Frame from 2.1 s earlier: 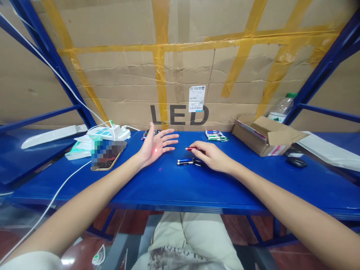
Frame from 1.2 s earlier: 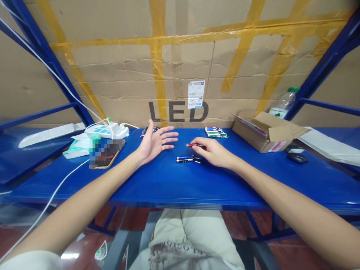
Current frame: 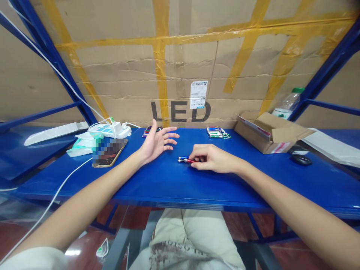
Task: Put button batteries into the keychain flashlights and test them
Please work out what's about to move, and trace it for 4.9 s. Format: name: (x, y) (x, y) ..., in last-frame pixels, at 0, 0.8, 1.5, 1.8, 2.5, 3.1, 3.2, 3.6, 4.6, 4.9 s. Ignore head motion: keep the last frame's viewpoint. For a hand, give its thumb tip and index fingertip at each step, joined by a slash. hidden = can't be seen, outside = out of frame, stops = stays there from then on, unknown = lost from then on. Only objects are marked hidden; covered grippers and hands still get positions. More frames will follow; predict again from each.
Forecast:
red keychain flashlight: (192, 161) (191, 169) stops
black keychain flashlight: (184, 161) (188, 162) (191, 145) (194, 141) (193, 148) (194, 147) (194, 148) (194, 148) (191, 161) (191, 164)
right hand: (191, 166)/(189, 165) (189, 162)/(189, 162) (192, 148)/(187, 145) (194, 144)/(189, 144) (192, 149)/(189, 152) (192, 150)/(190, 153) (192, 149)/(189, 153) (192, 149)/(190, 153) (189, 165)/(183, 162) (189, 158)/(185, 159)

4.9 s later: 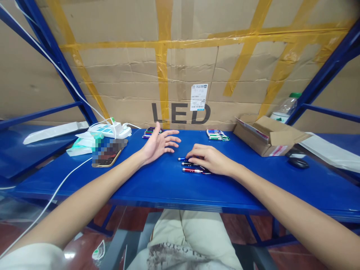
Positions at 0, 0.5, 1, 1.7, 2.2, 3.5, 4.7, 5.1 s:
red keychain flashlight: (191, 170) (191, 170) (191, 170) (191, 170) (191, 170) (191, 170) (182, 161) (152, 151)
black keychain flashlight: (190, 164) (190, 164) (190, 164) (190, 164) (190, 164) (190, 164) (181, 158) (153, 150)
blue keychain flashlight: (186, 159) (190, 159) (192, 154) (193, 148) (193, 149) (190, 157) (182, 156) (155, 148)
left hand: (160, 120)/(180, 133) (163, 122)/(179, 134) (165, 123)/(179, 135) (160, 121)/(179, 135) (161, 121)/(179, 135) (180, 136)/(183, 143) (184, 162)/(185, 156) (155, 151)/(155, 149)
right hand: (189, 160)/(184, 160) (189, 159)/(189, 160) (191, 154)/(189, 155) (193, 151)/(186, 149) (192, 153)/(186, 152) (190, 159)/(183, 157) (199, 150)/(196, 152) (199, 150)/(196, 152)

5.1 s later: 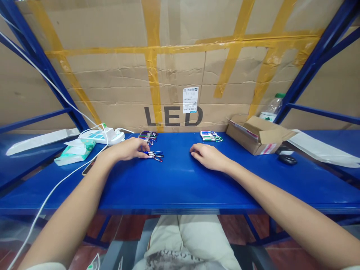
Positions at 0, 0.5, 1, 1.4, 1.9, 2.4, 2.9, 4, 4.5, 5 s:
red keychain flashlight: (146, 156) (140, 148) (141, 147) hidden hidden hidden hidden hidden hidden hidden
black keychain flashlight: (147, 154) (141, 146) (142, 144) hidden hidden hidden hidden hidden hidden hidden
blue keychain flashlight: (148, 152) (143, 143) (144, 142) hidden hidden hidden hidden hidden hidden hidden
left hand: (149, 156)/(149, 153) (141, 148)/(142, 148) (144, 147)/(145, 146) (146, 142)/(145, 141) (147, 139)/(146, 137) (150, 140)/(149, 139) (156, 140)/(157, 136) (155, 139)/(157, 133) (157, 140)/(159, 134) (158, 140)/(159, 135)
right hand: (193, 153)/(191, 154) (195, 150)/(193, 151) (199, 146)/(196, 148) (199, 146)/(197, 148) (199, 146)/(197, 148) (200, 144)/(198, 147) (220, 134)/(215, 132) (210, 141)/(207, 137) stops

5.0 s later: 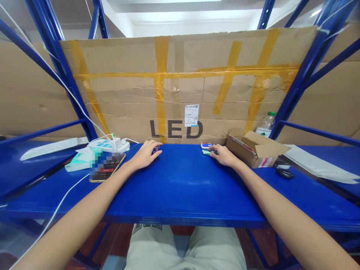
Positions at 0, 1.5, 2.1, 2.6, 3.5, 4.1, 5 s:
bunch of green and silver keychain flashlights: (209, 152) (187, 169) (188, 169) (188, 168) (187, 167) (188, 168) (184, 167)
left hand: (161, 150)/(163, 146) (171, 158)/(172, 160) (172, 160)/(173, 162) (171, 160)/(173, 162) (171, 160)/(173, 162) (171, 161)/(173, 162) (180, 169)/(178, 167)
right hand: (210, 153)/(208, 151) (188, 172)/(187, 167) (189, 171)/(188, 167) (189, 170)/(188, 167) (188, 168)/(188, 166) (188, 174)/(189, 172) (186, 172)/(188, 172)

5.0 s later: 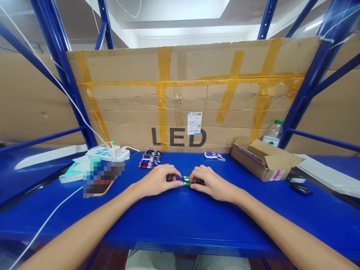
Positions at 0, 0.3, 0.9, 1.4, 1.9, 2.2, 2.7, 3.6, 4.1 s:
bunch of green and silver keychain flashlights: (188, 181) (187, 182) (182, 177) stops
left hand: (184, 183)/(181, 180) (187, 184)/(185, 183) (184, 178)/(185, 175) (182, 179)/(184, 176) (182, 179)/(183, 178) (181, 177)/(183, 176) (181, 175)/(183, 174) (181, 178)/(184, 174) (182, 180)/(185, 177)
right hand: (190, 186)/(192, 185) (188, 186)/(190, 185) (188, 176)/(187, 179) (191, 180)/(184, 180) (192, 179)/(184, 180) (194, 181)/(186, 179) (191, 180)/(189, 180) (192, 181)/(194, 184) (193, 180)/(196, 185)

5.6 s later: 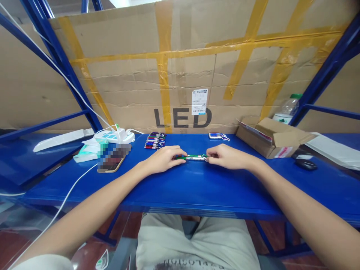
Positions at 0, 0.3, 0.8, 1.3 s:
right hand: (206, 160)/(215, 163) (211, 168)/(222, 168) (212, 169)/(225, 169) (196, 157)/(201, 162)

